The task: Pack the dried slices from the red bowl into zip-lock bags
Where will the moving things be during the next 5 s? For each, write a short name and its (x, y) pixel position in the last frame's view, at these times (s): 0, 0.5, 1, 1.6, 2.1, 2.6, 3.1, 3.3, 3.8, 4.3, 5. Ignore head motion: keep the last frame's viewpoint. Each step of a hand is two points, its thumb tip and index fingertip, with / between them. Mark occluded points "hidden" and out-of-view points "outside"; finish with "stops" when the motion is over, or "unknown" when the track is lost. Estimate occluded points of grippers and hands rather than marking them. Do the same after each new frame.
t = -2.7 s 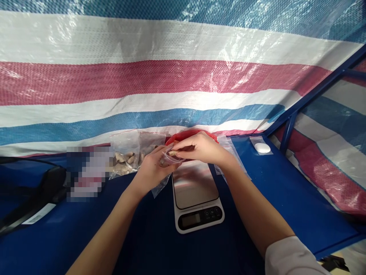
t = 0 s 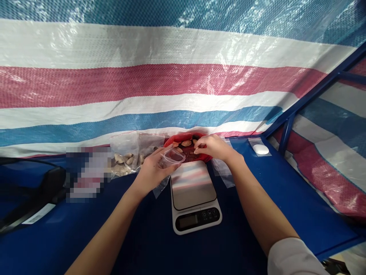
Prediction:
clear zip-lock bag with dried slices: (166, 170) (171, 170) (169, 173) (173, 171) (187, 168) (196, 174) (193, 178) stops
small tan dried slice: (196, 144) (183, 154) hidden hidden hidden hidden hidden hidden hidden hidden hidden
left hand: (181, 164)/(179, 147) (186, 167)/(185, 149) (186, 167)/(184, 148) (189, 168)/(183, 144) (195, 175)/(192, 150) (194, 185)/(195, 161) (169, 185)/(171, 169) (159, 192)/(161, 177) (162, 194)/(161, 176) (163, 195)/(161, 175) (164, 191)/(166, 175)
right hand: (196, 151)/(195, 152) (182, 155)/(181, 154) (175, 162)/(169, 162) unknown

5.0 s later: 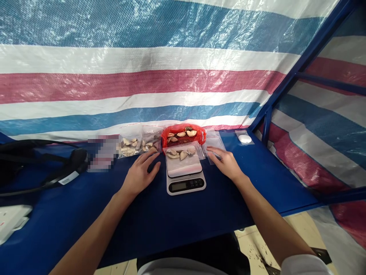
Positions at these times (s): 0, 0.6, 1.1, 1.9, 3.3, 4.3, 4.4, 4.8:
left hand: (160, 164)/(162, 154) (176, 161)/(179, 153) (186, 145)/(187, 142) (182, 135)/(180, 140) (175, 142)/(173, 145) (177, 144)/(176, 148) stops
right hand: (208, 154)/(204, 150) (198, 153)/(198, 149) (195, 148)/(192, 146) (194, 136)/(193, 135) (192, 141)/(192, 143) (190, 143)/(190, 146) stops

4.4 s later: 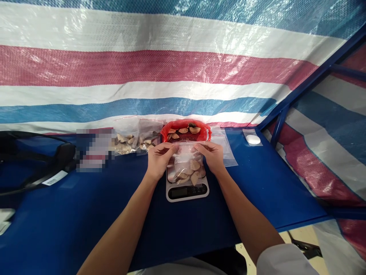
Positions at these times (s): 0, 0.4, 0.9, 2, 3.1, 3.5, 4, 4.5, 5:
left hand: (179, 146)/(177, 149) (181, 147)/(179, 148) (183, 148)/(180, 148) (185, 149)/(182, 149) (185, 149)/(183, 149) (184, 149)/(182, 151) (184, 148)/(182, 150) (183, 147)/(181, 149) (185, 150)/(182, 150)

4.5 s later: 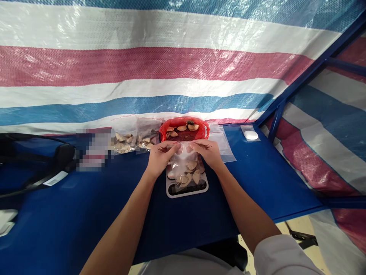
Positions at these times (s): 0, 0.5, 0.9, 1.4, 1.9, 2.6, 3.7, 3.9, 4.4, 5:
clear zip-lock bag with dried slices: (186, 165) (186, 166) (185, 165) (186, 162) (182, 156) (145, 130) (145, 135) stops
left hand: (181, 145)/(180, 146) (183, 147)/(181, 148) (181, 146)/(179, 146) (176, 143)/(177, 146) (168, 138)/(170, 140) (130, 141)/(133, 134) (130, 138)/(134, 131) (133, 138)/(137, 132) (160, 163)/(164, 155) (161, 168)/(162, 155)
right hand: (190, 144)/(188, 147) (190, 144)/(188, 146) (190, 144)/(188, 147) (194, 141)/(191, 143) (186, 152)/(184, 148) (145, 123)/(149, 122) (139, 140)/(139, 134) (143, 138)/(140, 133) (203, 153)/(197, 147) (212, 159)/(209, 149)

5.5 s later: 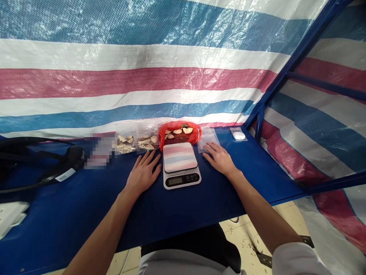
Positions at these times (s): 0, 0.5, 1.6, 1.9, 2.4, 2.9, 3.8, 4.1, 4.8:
clear zip-lock bag: (209, 139) (209, 139) (207, 150) (183, 149) (178, 148) (168, 153) (160, 152) (163, 149) (168, 148)
left hand: (160, 166)/(161, 155) (160, 166)/(161, 155) (161, 152)/(163, 147) (173, 141)/(174, 137) (168, 141)/(168, 143) (166, 136)/(167, 139) (166, 133)/(165, 144) (168, 135)/(166, 144) (167, 138)/(165, 143)
right hand: (204, 154)/(202, 146) (205, 150)/(202, 146) (209, 144)/(204, 144) (190, 142)/(184, 144) (188, 138)/(182, 140) (170, 134)/(167, 130) (169, 141)/(169, 142) (169, 139)/(169, 142) (179, 139)/(179, 142)

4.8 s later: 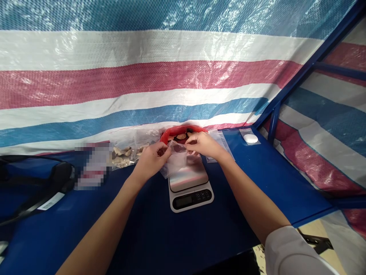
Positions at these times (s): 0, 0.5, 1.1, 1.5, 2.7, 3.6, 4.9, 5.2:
clear zip-lock bag: (174, 160) (178, 159) (176, 159) (174, 160) (170, 153) (171, 149) (171, 157) (172, 160)
small tan dried slice: hidden hidden (182, 137) (175, 150) hidden hidden hidden hidden
large pale dried slice: (192, 135) (192, 135) (192, 135) (192, 135) (192, 135) (191, 135) (182, 147) (183, 150)
left hand: (172, 149)/(169, 155) (189, 164)/(173, 134) (184, 157)/(176, 140) (185, 158)/(177, 140) (178, 152)/(172, 137) (179, 147)/(176, 134) (186, 155)/(181, 134) (187, 158)/(184, 136)
right hand: (186, 148)/(186, 152) (181, 149)/(184, 154) (183, 142)/(180, 143) (176, 153)/(177, 156) (189, 140)/(185, 138) (194, 135)/(190, 133) (185, 147)/(179, 147) (186, 150)/(183, 154)

